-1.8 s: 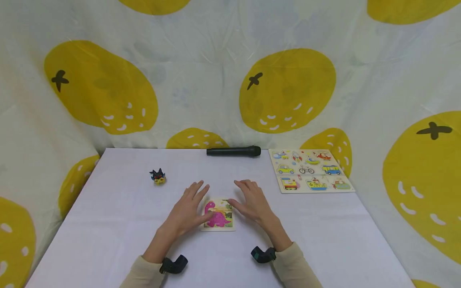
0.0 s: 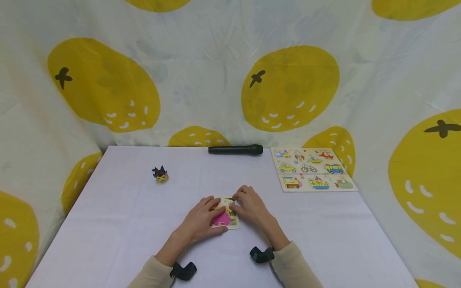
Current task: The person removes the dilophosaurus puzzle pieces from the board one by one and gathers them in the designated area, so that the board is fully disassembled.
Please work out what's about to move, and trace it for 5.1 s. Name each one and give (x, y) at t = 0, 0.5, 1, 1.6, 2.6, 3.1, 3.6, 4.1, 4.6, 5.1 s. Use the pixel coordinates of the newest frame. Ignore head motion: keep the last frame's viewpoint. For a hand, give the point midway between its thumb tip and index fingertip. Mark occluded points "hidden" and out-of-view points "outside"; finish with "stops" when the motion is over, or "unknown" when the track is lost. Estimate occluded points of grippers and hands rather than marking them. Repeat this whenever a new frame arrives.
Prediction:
cream and dark green corner puzzle piece: (231, 203) (231, 203) (231, 202) (231, 198) (248, 171) stops
right hand: (235, 205) (237, 200) (236, 199) (237, 197) (256, 169) (257, 167) (256, 167) (251, 170) (242, 183) (233, 198)

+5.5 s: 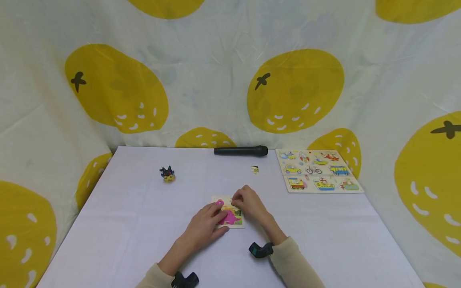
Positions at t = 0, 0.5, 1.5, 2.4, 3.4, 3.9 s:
cream puzzle piece with small pink tip: (228, 202) (228, 202) (227, 200) (238, 177) (242, 172) (242, 170)
right hand: (237, 204) (237, 202) (234, 200) (247, 176) (250, 173) (250, 171)

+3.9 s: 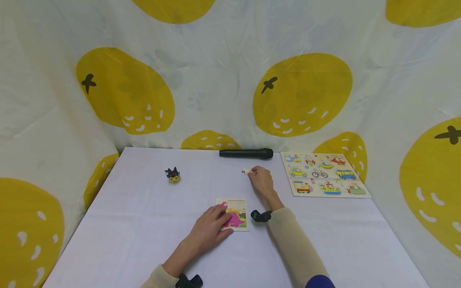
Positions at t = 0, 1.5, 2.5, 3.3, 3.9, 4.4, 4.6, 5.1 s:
pink dinosaur head puzzle piece: (223, 204) (223, 204) (222, 206) (223, 205) (225, 199) (232, 182) (234, 178) (236, 173)
right hand: (255, 173) (239, 192) (230, 209) (229, 204) (230, 197) (238, 180) (240, 177) (244, 172)

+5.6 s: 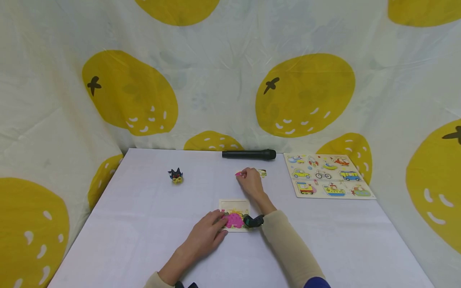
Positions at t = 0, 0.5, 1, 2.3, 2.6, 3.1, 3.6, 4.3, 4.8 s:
green and orange edge puzzle piece: (244, 216) (244, 216) (244, 216) (244, 216) (244, 215) (244, 215) (245, 214) (252, 197) (259, 186)
left hand: (231, 227) (232, 227) (231, 227) (237, 229) (243, 232) (245, 233) (245, 234) (243, 233) (236, 225)
right hand: (244, 176) (243, 175) (244, 176) (250, 213) (250, 215) (250, 214) (250, 212) (260, 195) (269, 183)

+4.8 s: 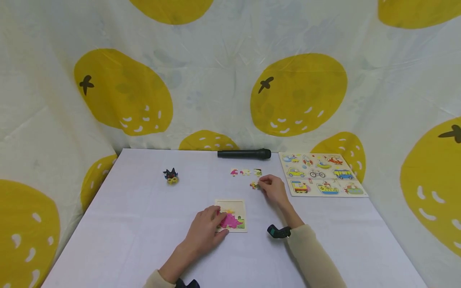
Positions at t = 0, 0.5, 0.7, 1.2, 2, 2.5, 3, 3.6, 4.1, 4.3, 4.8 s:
pink and yellow center puzzle piece: (230, 216) (230, 216) (230, 216) (230, 216) (230, 216) (230, 216) (229, 215) (229, 215) (232, 209) (235, 203) (243, 188)
right hand: (264, 182) (267, 178) (267, 178) (265, 178) (247, 197) (237, 209) (237, 213) (236, 212) (238, 208) (242, 202) (249, 186)

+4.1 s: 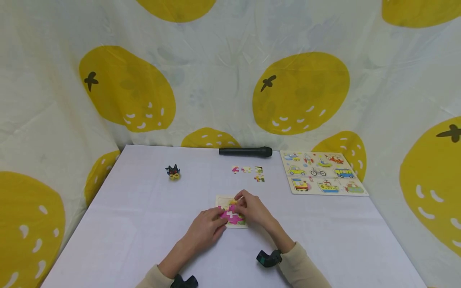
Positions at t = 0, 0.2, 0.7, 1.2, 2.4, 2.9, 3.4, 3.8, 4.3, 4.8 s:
pink and yellow center puzzle piece: (233, 206) (237, 199) (244, 185) (247, 180) stops
right hand: (239, 205) (243, 199) (250, 184) (254, 179) (252, 183) (244, 189) (233, 202) (228, 210) stops

